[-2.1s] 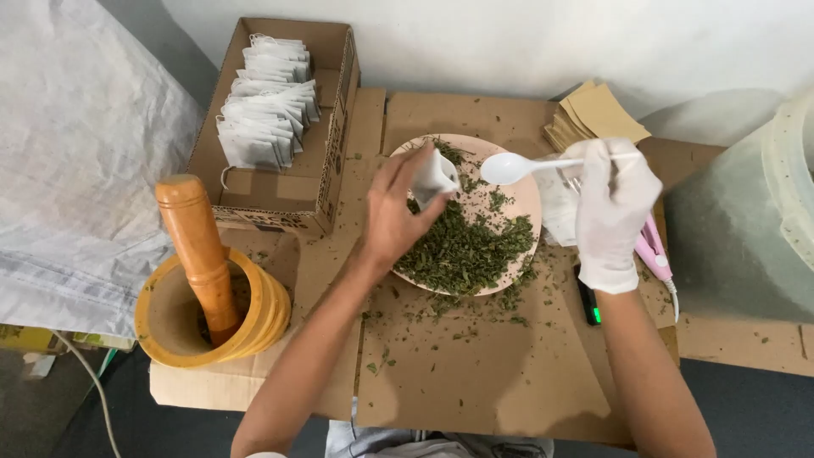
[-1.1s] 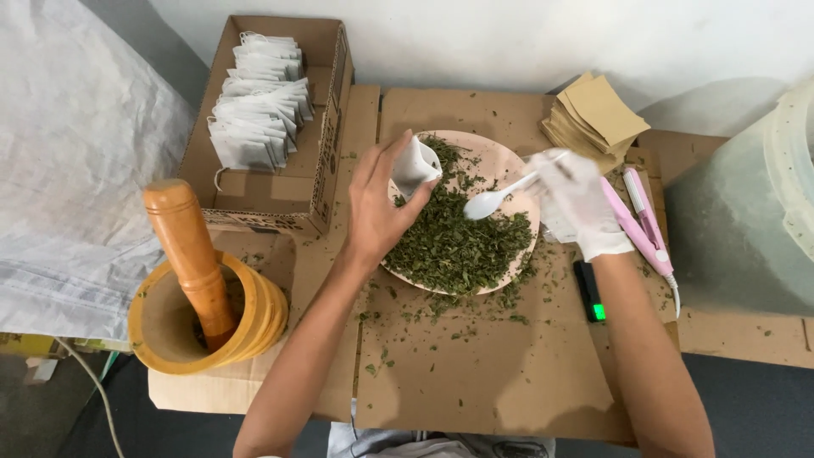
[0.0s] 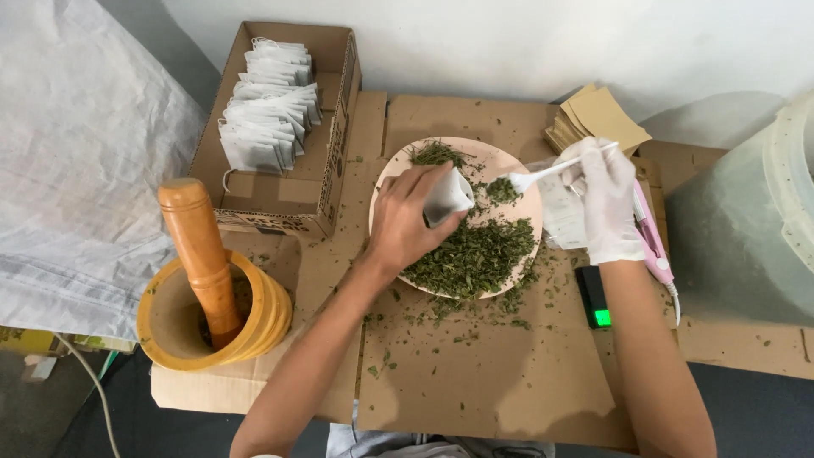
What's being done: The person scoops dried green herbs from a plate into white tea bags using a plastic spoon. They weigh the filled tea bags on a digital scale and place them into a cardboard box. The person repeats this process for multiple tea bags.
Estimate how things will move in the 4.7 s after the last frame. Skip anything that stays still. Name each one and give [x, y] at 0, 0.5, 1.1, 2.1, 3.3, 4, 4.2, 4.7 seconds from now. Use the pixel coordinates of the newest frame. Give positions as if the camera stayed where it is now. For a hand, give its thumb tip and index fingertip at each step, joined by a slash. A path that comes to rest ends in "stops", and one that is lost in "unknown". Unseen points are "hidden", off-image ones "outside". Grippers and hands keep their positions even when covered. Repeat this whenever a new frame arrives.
white plastic spoon: [544, 173] [538, 178] [506, 206] [509, 201] [523, 198] [493, 218] [505, 202] [498, 205]
white tea bag: [449, 196] [462, 209] [465, 213] [467, 215] [471, 218] [463, 207] [478, 205] [462, 199]
left hand: [461, 216]/[450, 165] [472, 226]/[465, 180] [473, 228]/[469, 186] [472, 231]/[470, 189] [460, 197]/[467, 205] [435, 191]/[451, 194] [449, 196]/[461, 201] [479, 221]/[447, 168]
right hand: [582, 145]/[560, 161] [573, 149]/[551, 168] [515, 189]/[517, 198] [533, 178]/[518, 195] [567, 174]/[536, 195] [485, 199]/[490, 198] [495, 188]/[498, 185] [486, 194]/[490, 195]

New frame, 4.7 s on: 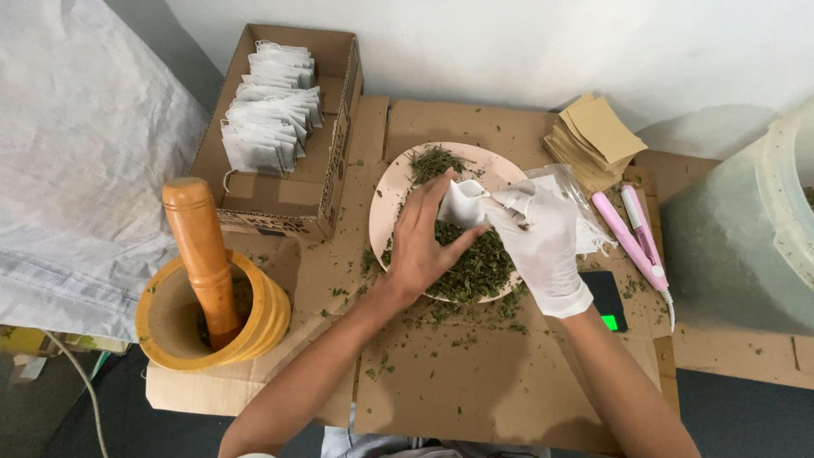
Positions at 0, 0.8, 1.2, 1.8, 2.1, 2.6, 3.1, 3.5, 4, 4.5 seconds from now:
white plastic spoon: [499, 210] [507, 213] [508, 222] [540, 202] [483, 226] [503, 196] [554, 186] [494, 216] [540, 185] [541, 185]
white tea bag: [463, 204] [438, 188] [436, 183] [438, 185] [440, 186] [437, 183] [433, 181] [434, 183] [447, 195] [465, 216]
left hand: [479, 226]/[449, 172] [455, 204]/[430, 165] [445, 193]/[428, 165] [449, 198]/[436, 162] [448, 198]/[436, 161] [448, 199]/[434, 162] [439, 193]/[426, 156] [442, 197]/[429, 159] [454, 210]/[447, 171] [473, 233]/[471, 190]
right hand: [487, 199]/[492, 200] [505, 202]/[499, 202] [530, 194]/[509, 196] [556, 186]/[557, 178] [494, 205]/[486, 207] [525, 179]/[513, 184] [579, 160]/[571, 166] [517, 200]/[503, 203] [575, 156]/[554, 170] [579, 154]/[556, 174]

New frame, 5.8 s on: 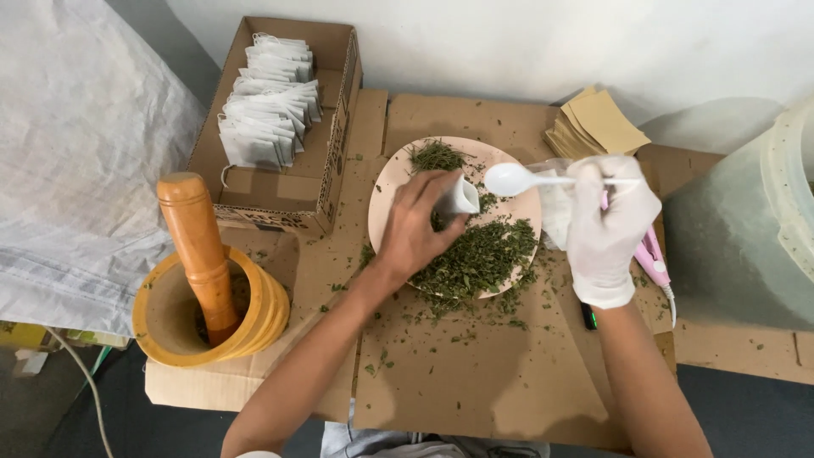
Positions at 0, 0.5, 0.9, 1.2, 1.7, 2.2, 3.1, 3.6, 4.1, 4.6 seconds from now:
white plastic spoon: [549, 181] [456, 223] [447, 243] [474, 235] [477, 243] [496, 234] [458, 245] [533, 197] [492, 213] [541, 182]
white tea bag: [458, 198] [414, 164] [416, 164] [416, 166] [415, 165] [416, 165] [418, 166] [420, 168] [432, 183] [453, 203]
left hand: [460, 214]/[457, 173] [421, 178]/[404, 135] [423, 180]/[407, 137] [423, 178]/[407, 137] [423, 177]/[404, 137] [423, 182]/[406, 139] [427, 181]/[410, 139] [427, 183]/[411, 141] [439, 201]/[431, 153] [457, 222]/[458, 176]
right hand: [588, 165]/[571, 174] [473, 201]/[465, 210] [460, 216]/[455, 231] [490, 211]/[483, 224] [495, 221]/[482, 226] [511, 209]/[504, 217] [477, 224]/[465, 230] [552, 175]/[543, 182] [514, 193]/[502, 198] [574, 165]/[558, 173]

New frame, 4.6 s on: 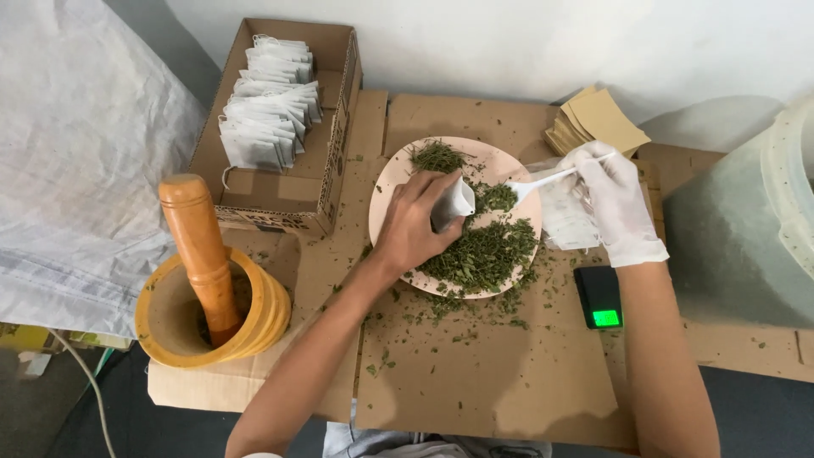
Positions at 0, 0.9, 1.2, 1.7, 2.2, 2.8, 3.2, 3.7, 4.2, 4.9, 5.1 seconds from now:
white plastic spoon: [542, 181] [510, 199] [510, 199] [511, 205] [528, 187] [523, 190] [528, 186] [536, 179] [495, 221] [501, 214] [503, 214]
white tea bag: [454, 202] [465, 216] [466, 215] [465, 227] [459, 223] [461, 220] [461, 220] [452, 199] [467, 203] [472, 218] [470, 221]
left hand: [458, 221]/[458, 175] [470, 231]/[471, 186] [481, 229]/[474, 184] [463, 201]/[474, 207] [456, 193]/[466, 203] [453, 186]/[466, 195] [452, 186]/[467, 195] [431, 176]/[447, 185] [445, 187]/[455, 186] [470, 204]/[474, 210] [469, 205]/[474, 212]
right hand: [574, 163]/[558, 171] [535, 176]/[521, 189] [534, 174]/[518, 187] [526, 187]/[515, 196] [559, 165]/[541, 174] [559, 167]/[544, 181] [561, 162]/[545, 176] [564, 158]/[552, 164] [504, 210]/[509, 183] [485, 203]/[485, 201] [487, 205]/[489, 201]

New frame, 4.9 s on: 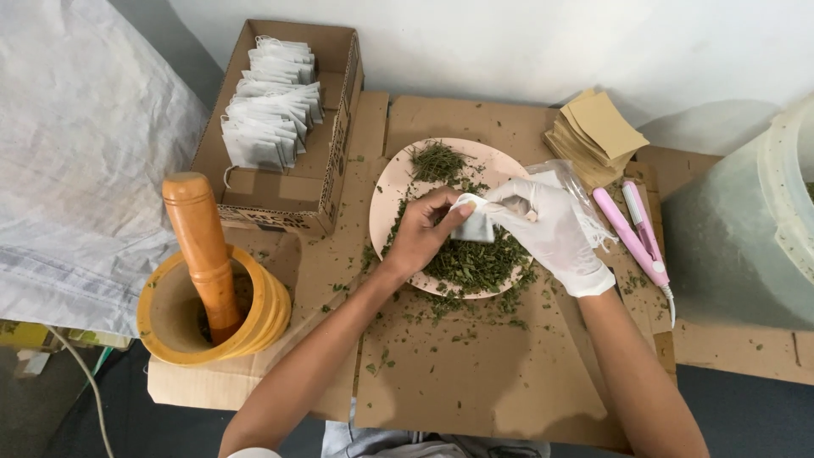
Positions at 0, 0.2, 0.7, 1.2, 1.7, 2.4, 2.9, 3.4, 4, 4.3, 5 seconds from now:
white plastic spoon: [501, 215] [503, 215] [501, 215] [502, 214] [505, 219] [495, 219] [518, 209] [562, 169] [515, 194] [515, 190] [520, 186]
white tea bag: [472, 219] [469, 221] [470, 215] [468, 217] [481, 207] [442, 176] [435, 186] [458, 204] [465, 213] [460, 209] [466, 201]
left hand: [470, 205]/[474, 211] [469, 206]/[474, 213] [472, 211]/[473, 189] [482, 230]/[485, 207] [476, 218]/[481, 203] [455, 194]/[439, 166] [459, 192]/[444, 161] [469, 223]/[460, 172] [473, 231]/[467, 184] [482, 233]/[463, 169] [443, 188]/[458, 180]
right hand: [484, 204]/[484, 202] [487, 206]/[489, 202] [491, 198]/[491, 189] [489, 207]/[492, 194] [498, 194]/[508, 183] [509, 216]/[514, 213] [520, 213]/[534, 209] [596, 157]/[592, 159] [534, 181]/[528, 184] [534, 172]/[525, 174] [542, 173]/[535, 175]

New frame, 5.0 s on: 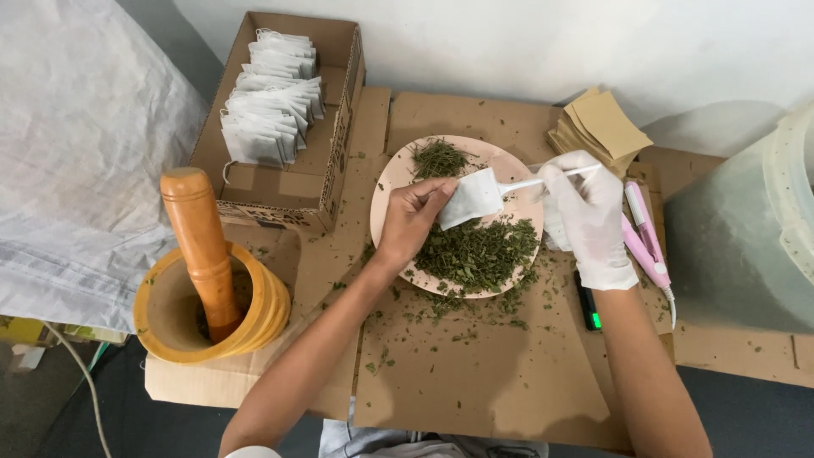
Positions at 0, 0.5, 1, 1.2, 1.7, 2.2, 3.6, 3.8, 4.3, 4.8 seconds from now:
white plastic spoon: [525, 183] [514, 184] [527, 163] [519, 171] [513, 173] [516, 174] [513, 177] [513, 179] [542, 175] [549, 170]
white tea bag: [469, 198] [465, 196] [467, 165] [468, 172] [464, 177] [464, 178] [452, 183] stops
left hand: [446, 184]/[461, 177] [445, 177]/[461, 168] [447, 179]/[450, 169] [443, 178]/[453, 173] [436, 173]/[448, 172] [435, 174]/[447, 175] [435, 176]/[442, 168] [436, 175]/[444, 170] [428, 170]/[438, 166] [435, 175]/[447, 167]
right hand: [547, 171]/[541, 172] [538, 172]/[526, 178] [552, 156]/[537, 156] [539, 160]/[525, 161] [540, 166]/[525, 169] [547, 162]/[532, 164] [545, 164]/[533, 169] [543, 166]/[528, 170] [566, 169]/[552, 175] [583, 163]/[569, 161]

